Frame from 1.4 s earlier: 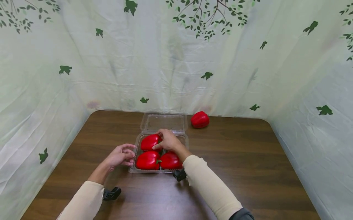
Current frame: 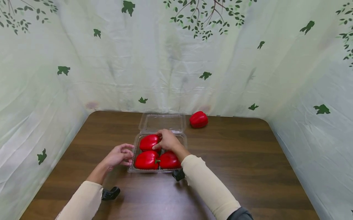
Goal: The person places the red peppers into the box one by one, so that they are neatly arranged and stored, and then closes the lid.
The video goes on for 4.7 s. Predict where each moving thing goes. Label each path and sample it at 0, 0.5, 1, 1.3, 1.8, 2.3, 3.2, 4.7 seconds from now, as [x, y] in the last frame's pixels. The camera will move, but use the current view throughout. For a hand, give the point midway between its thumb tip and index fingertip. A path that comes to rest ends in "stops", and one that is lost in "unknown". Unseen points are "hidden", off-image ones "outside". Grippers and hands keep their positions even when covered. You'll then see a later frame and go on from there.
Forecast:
red bell pepper: [199, 120] [199, 120] [199, 120] [199, 120] [199, 120] [198, 120] [199, 123] [196, 127]
right hand: [149, 141] [149, 140] [152, 136] [164, 125] [188, 115] [194, 117] [196, 120] [194, 123]

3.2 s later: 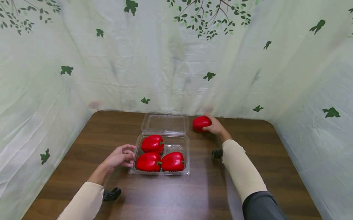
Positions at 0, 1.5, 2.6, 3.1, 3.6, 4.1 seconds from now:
red bell pepper: [202, 124] [199, 128] [180, 137] [176, 140] [175, 142] [173, 143]
right hand: [199, 121] [197, 125] [177, 134] [172, 138] [169, 140] [167, 141]

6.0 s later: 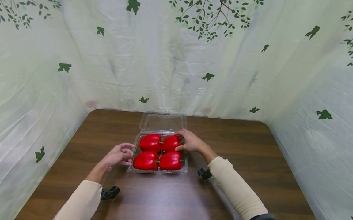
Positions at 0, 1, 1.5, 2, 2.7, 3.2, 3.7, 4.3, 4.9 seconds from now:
clear plastic box with hinged lid: [162, 144] [162, 144] [162, 144] [162, 144] [162, 144] [162, 144] [162, 145] [162, 139] [162, 137]
right hand: [170, 142] [170, 140] [176, 133] [181, 126] [182, 122] [180, 123] [180, 122] [181, 121] [181, 116]

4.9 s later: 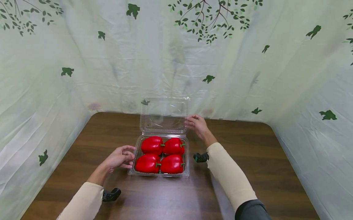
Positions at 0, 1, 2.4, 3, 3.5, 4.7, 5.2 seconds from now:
clear plastic box with hinged lid: [163, 139] [163, 140] [161, 146] [161, 150] [161, 153] stops
right hand: [182, 118] [182, 114] [184, 118] [182, 127] [179, 137] [176, 151] [176, 152]

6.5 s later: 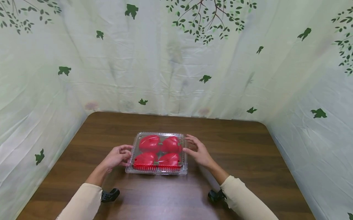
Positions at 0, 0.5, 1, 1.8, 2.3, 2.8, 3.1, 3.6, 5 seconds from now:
left hand: [127, 150] [128, 151] [128, 151] [127, 152] [126, 160] [126, 167] stops
right hand: [180, 144] [180, 159] [180, 166] stops

